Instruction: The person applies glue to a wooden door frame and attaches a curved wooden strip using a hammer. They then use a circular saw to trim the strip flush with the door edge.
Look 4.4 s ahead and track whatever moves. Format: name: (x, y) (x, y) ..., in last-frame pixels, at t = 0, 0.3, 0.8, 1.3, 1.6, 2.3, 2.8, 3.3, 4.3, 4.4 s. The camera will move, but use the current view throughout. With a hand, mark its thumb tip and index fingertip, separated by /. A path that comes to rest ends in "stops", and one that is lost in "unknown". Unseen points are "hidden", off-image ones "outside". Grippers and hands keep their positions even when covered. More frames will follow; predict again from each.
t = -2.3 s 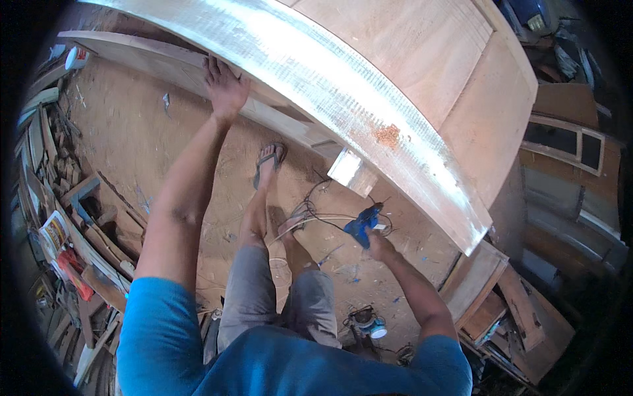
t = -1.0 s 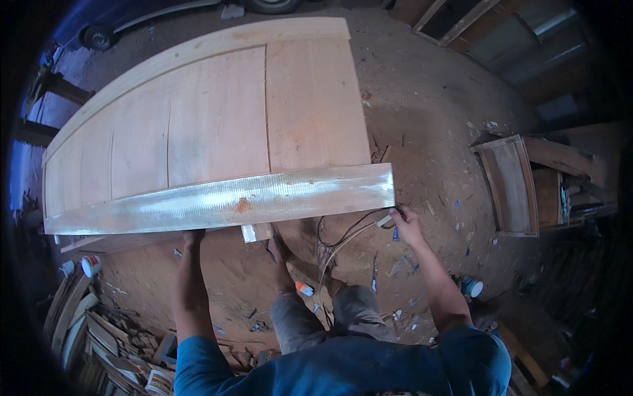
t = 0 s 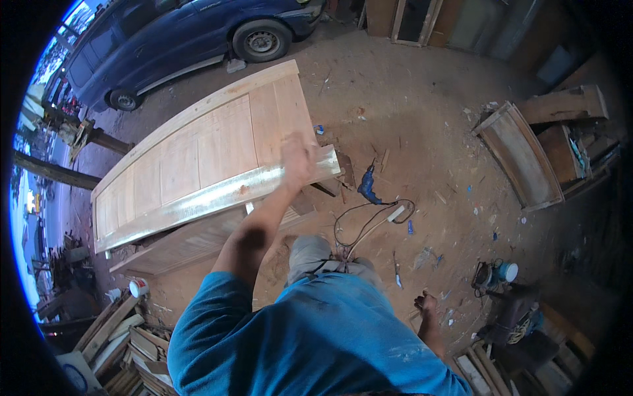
teal circular saw: (485, 277) (485, 277) (485, 277) (485, 277) (485, 277) (485, 277) (486, 274) (499, 278) (542, 254) (541, 255)
left hand: (314, 149)/(300, 137) (360, 215)/(366, 200) (330, 223)/(323, 224) (390, 224)/(383, 225) (436, 231)/(433, 236) (527, 183)/(523, 184) (514, 195)/(509, 192) (534, 210)/(529, 207) (541, 288)/(537, 288) (544, 289)/(539, 290)
right hand: (424, 290)/(421, 291) (401, 304)/(398, 306) (373, 331)/(367, 333) (413, 331)/(409, 332) (446, 313)/(444, 313) (485, 284)/(480, 283) (484, 275)/(478, 274) (495, 282)/(491, 286) (543, 245)/(534, 253) (542, 246)/(533, 255)

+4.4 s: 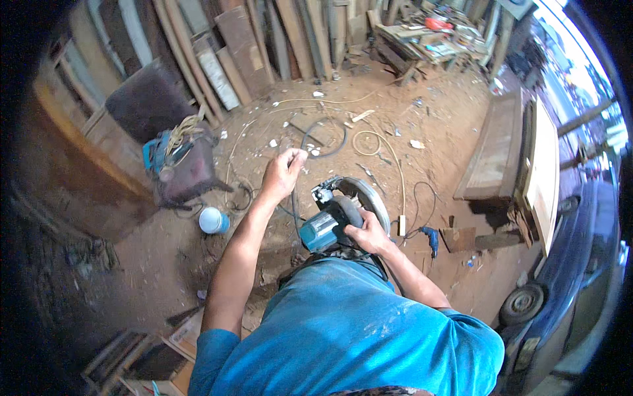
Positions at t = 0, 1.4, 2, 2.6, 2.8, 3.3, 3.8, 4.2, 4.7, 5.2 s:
teal circular saw: (339, 216) (496, 154) (512, 199) (553, 209) (555, 205) (555, 209) (557, 211) (556, 214) stops
left hand: (301, 157)/(301, 157) (493, 142)/(483, 137) (487, 88)/(485, 90) (489, 110)/(485, 111) (497, 126)/(493, 125) (555, 169)/(550, 172) (561, 214)/(559, 211) (561, 214)/(560, 210) (560, 213)/(557, 212) (557, 207)/(553, 211)
right hand: (348, 229)/(347, 214) (495, 156)/(495, 159) (519, 209)/(518, 205) (559, 207)/(557, 213) (560, 206)/(558, 208) (560, 210)/(557, 214) (554, 205)/(551, 199) (551, 201)/(548, 203) (552, 199)/(552, 203) (554, 203)/(544, 221)

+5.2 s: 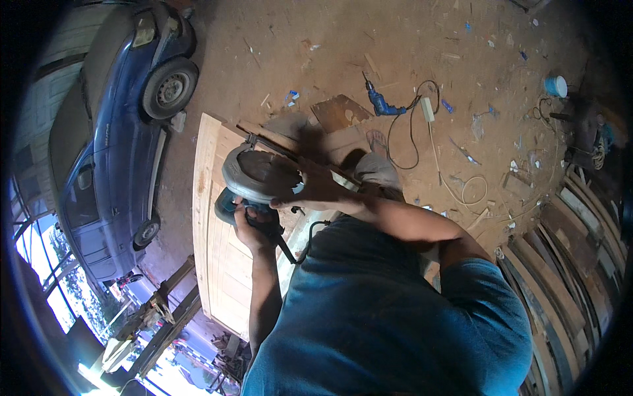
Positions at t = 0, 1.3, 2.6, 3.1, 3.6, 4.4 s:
teal circular saw: (257, 186) (265, 188) (261, 182) (266, 175) (266, 176) (266, 185)
left hand: (238, 208)/(243, 197) (259, 210)/(236, 201) (215, 214)/(219, 208) (248, 209)/(255, 215) (251, 213)/(256, 220) (270, 223)/(272, 213)
right hand: (277, 210)/(281, 158) (300, 204)/(309, 207) (283, 202)/(285, 156) (284, 202)/(284, 155) (287, 211)/(297, 159) (311, 195)/(321, 194)

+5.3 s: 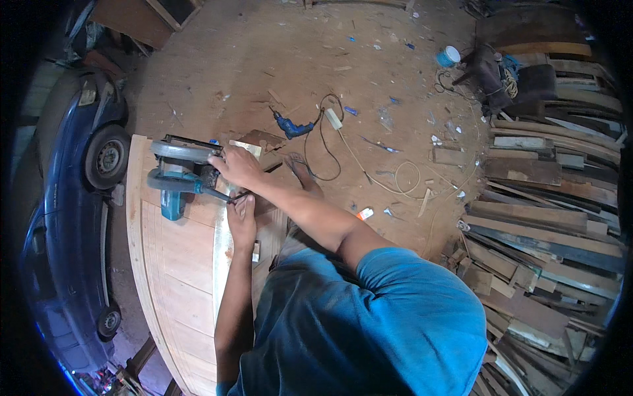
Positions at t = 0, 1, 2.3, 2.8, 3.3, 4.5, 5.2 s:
white power strip: (333, 119) (333, 119) (333, 119) (333, 119) (333, 119) (343, 117) (380, 75)
left hand: (249, 198)/(241, 191) (269, 243)/(271, 243) (229, 250)/(240, 249) (372, 113)/(374, 120) (311, 228)/(305, 246) (350, 124)/(337, 119) (384, 95)/(366, 78)
right hand: (214, 156)/(227, 161) (226, 146)/(222, 158) (368, 129)/(366, 130) (378, 62)/(376, 65) (455, 56)/(456, 57) (395, 142)/(395, 147) (412, 62)/(408, 63)

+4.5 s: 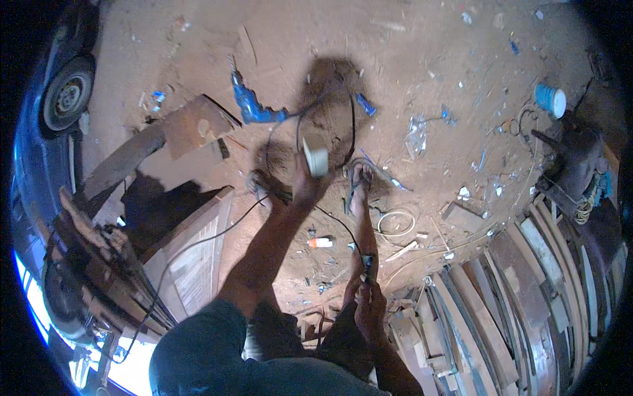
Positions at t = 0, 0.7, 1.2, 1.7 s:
white power strip: (315, 156) outside outside hidden
left hand: (327, 168)/(307, 148) (319, 382)/(276, 374) outside outside
right hand: (364, 286)/(362, 284) outside unknown

